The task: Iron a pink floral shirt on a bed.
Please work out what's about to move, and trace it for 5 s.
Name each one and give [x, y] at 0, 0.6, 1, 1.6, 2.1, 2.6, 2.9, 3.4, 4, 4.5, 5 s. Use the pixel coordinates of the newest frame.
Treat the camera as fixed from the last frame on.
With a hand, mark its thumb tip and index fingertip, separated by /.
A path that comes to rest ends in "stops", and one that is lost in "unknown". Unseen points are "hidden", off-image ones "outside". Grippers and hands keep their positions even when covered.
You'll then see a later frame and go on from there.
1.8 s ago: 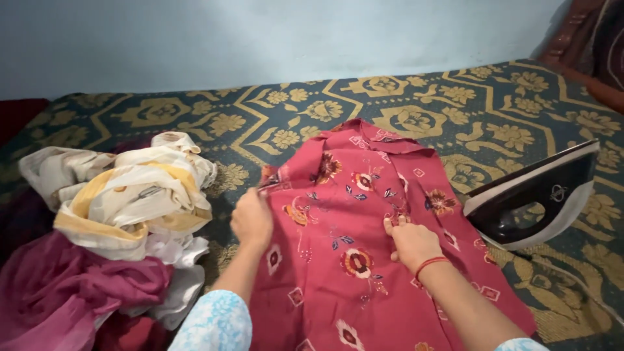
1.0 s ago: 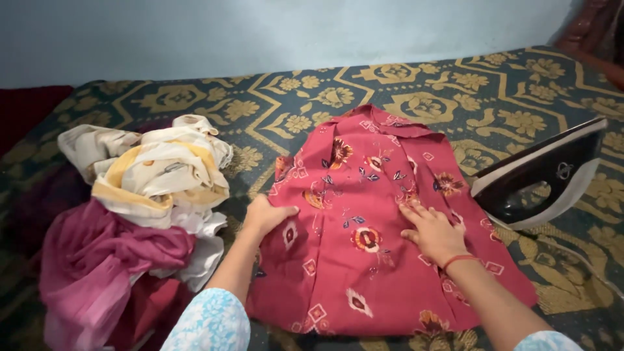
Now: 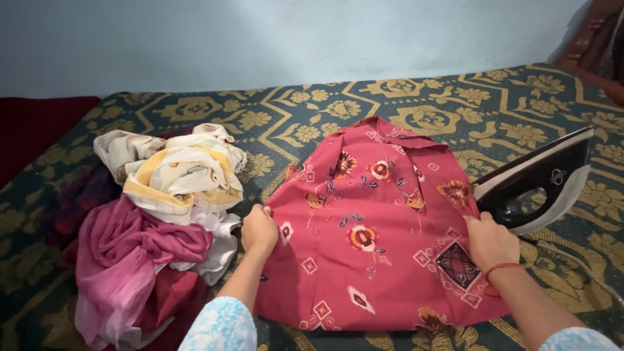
pink floral shirt: [371, 229] [374, 232] [374, 239] [377, 108] [365, 205] [363, 207] [363, 211] [360, 219] [362, 227] [359, 231] [354, 231]
left hand: [267, 206]/[264, 214] [303, 226]/[297, 237] [310, 215]/[300, 225] [279, 111]/[287, 110] [296, 219]/[295, 235] [279, 189]/[288, 198] [294, 224]/[302, 228] [279, 240]/[272, 245] [287, 223]/[262, 205] [271, 221]/[267, 204] [317, 204]/[306, 185]
right hand: [474, 229]/[471, 225] [435, 239]/[458, 222] [433, 222]/[428, 226] [472, 117]/[472, 100] [428, 229]/[421, 237] [441, 193]/[425, 197] [418, 244]/[412, 225] [442, 254]/[453, 222] [423, 231]/[425, 211] [435, 234]/[434, 226] [394, 203]/[396, 186]

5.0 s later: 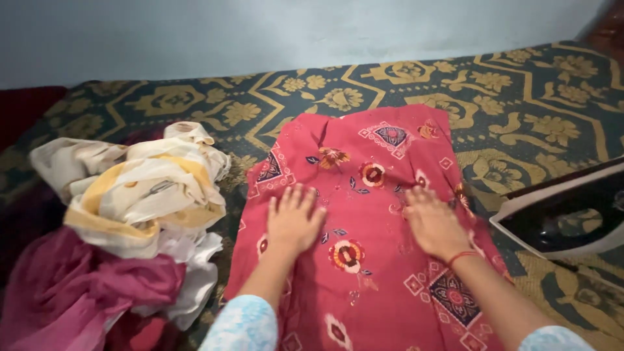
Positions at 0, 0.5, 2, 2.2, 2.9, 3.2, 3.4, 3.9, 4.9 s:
pink floral shirt: [363, 234] [372, 220] [376, 222] [375, 224] [376, 234] stops
left hand: [322, 208]/[310, 186] [286, 160]/[272, 149] [320, 177]/[310, 159] [347, 185]/[340, 164] [355, 212]/[347, 190] [323, 222]/[311, 198] [315, 222]/[302, 202] [317, 250]/[303, 221] [311, 270]/[296, 239]
right hand: [410, 207]/[412, 187] [443, 167]/[442, 155] [432, 179]/[444, 165] [396, 184]/[405, 165] [371, 213]/[374, 189] [405, 226]/[412, 202] [418, 224]/[431, 204] [427, 255]/[438, 227] [419, 275]/[430, 244]

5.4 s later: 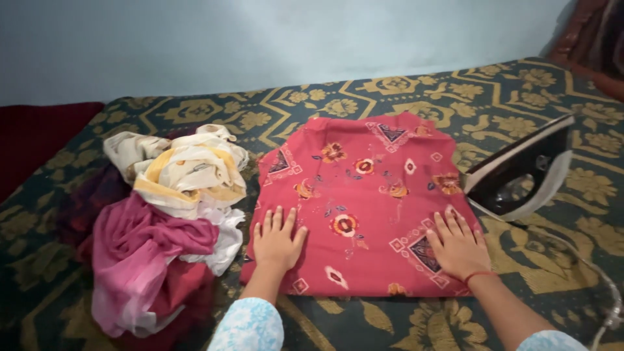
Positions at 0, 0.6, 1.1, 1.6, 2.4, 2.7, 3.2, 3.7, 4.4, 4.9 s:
black and white iron: [524, 171] [524, 171] [525, 163] [438, 184] [429, 215] [429, 214] [422, 213] [415, 202] [421, 215] [414, 206]
left hand: [304, 229]/[292, 207] [374, 218]/[367, 196] [370, 223]/[364, 200] [360, 219]/[346, 200] [337, 212]/[323, 194] [326, 212]/[311, 192] stops
right hand: [429, 233]/[439, 211] [522, 174]/[578, 165] [520, 172]/[564, 163] [437, 180]/[441, 155] [417, 198]/[433, 193] [412, 195]/[433, 195] [405, 191]/[430, 193] [398, 177]/[424, 180] [403, 193]/[430, 196] [395, 183]/[423, 183]

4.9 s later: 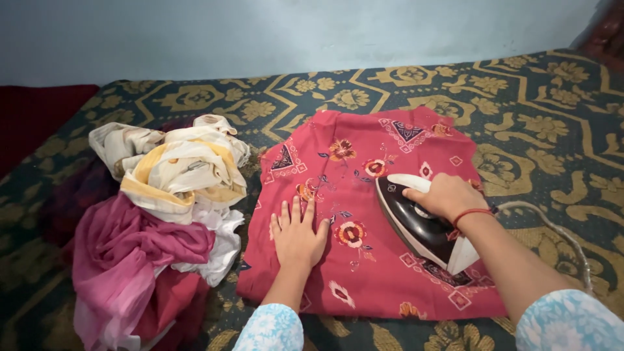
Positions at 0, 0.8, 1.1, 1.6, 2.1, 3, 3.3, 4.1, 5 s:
black and white iron: [425, 220] [423, 207] [406, 208] [403, 210] [401, 212] [400, 213] [401, 212] [401, 214] [415, 209]
left hand: [326, 221]/[309, 197] [363, 210]/[356, 194] [416, 225]/[401, 191] [419, 217]/[403, 197] [421, 213]/[404, 193] [421, 215]/[403, 193] [420, 215]/[401, 192] [370, 201]/[363, 192] [333, 213]/[317, 190]
right hand: [406, 194]/[437, 195] [417, 183]/[434, 204] [407, 180]/[416, 203] [404, 183]/[404, 200] [403, 185]/[407, 203] [401, 188]/[412, 209] [400, 186]/[414, 209] [399, 191]/[408, 205] [396, 179]/[428, 179]

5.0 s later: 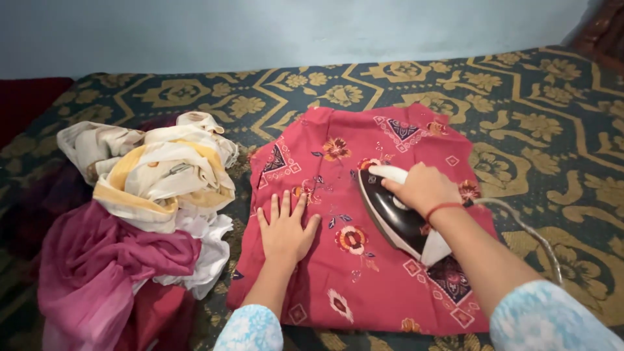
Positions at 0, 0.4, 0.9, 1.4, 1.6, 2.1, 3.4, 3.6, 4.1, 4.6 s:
black and white iron: [402, 213] [396, 195] [416, 223] [414, 223] [413, 211] [410, 204] [434, 212] [432, 204] [438, 219] [447, 245]
left hand: [318, 218]/[301, 194] [316, 214]/[299, 190] [313, 214]/[297, 190] [312, 214]/[296, 190] [313, 213]/[297, 189] [314, 213]/[298, 187] [312, 213]/[296, 189] [312, 212]/[296, 187] [312, 211]/[297, 187] [321, 231]/[321, 207]
right hand: [382, 182]/[414, 181] [378, 168]/[405, 171] [396, 196]/[427, 197] [397, 192]/[427, 197] [396, 181]/[424, 183] [392, 175]/[419, 176] [419, 181]/[449, 186] [416, 173]/[445, 180] [420, 189]/[452, 192] [428, 213]/[462, 214]

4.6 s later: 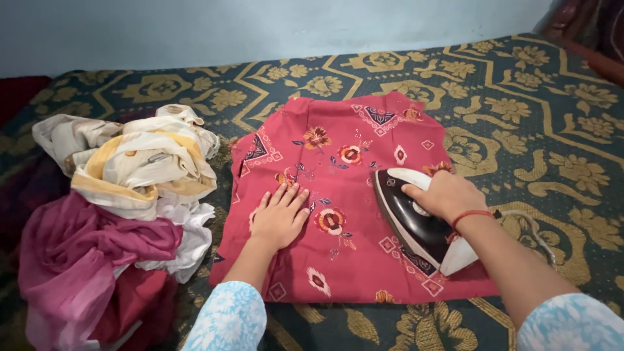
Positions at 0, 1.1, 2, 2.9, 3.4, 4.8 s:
black and white iron: [422, 218] [408, 186] [421, 209] [421, 203] [426, 232] [402, 200]
left hand: [307, 212]/[306, 190] [333, 198]/[317, 170] [323, 198]/[310, 178] [320, 194]/[311, 177] [318, 200]/[308, 179] [295, 197]/[283, 176]
right hand: [405, 189]/[435, 190] [392, 162]/[421, 165] [404, 179]/[432, 182] [405, 173]/[435, 179] [410, 218]/[429, 215] [384, 175]/[415, 177]

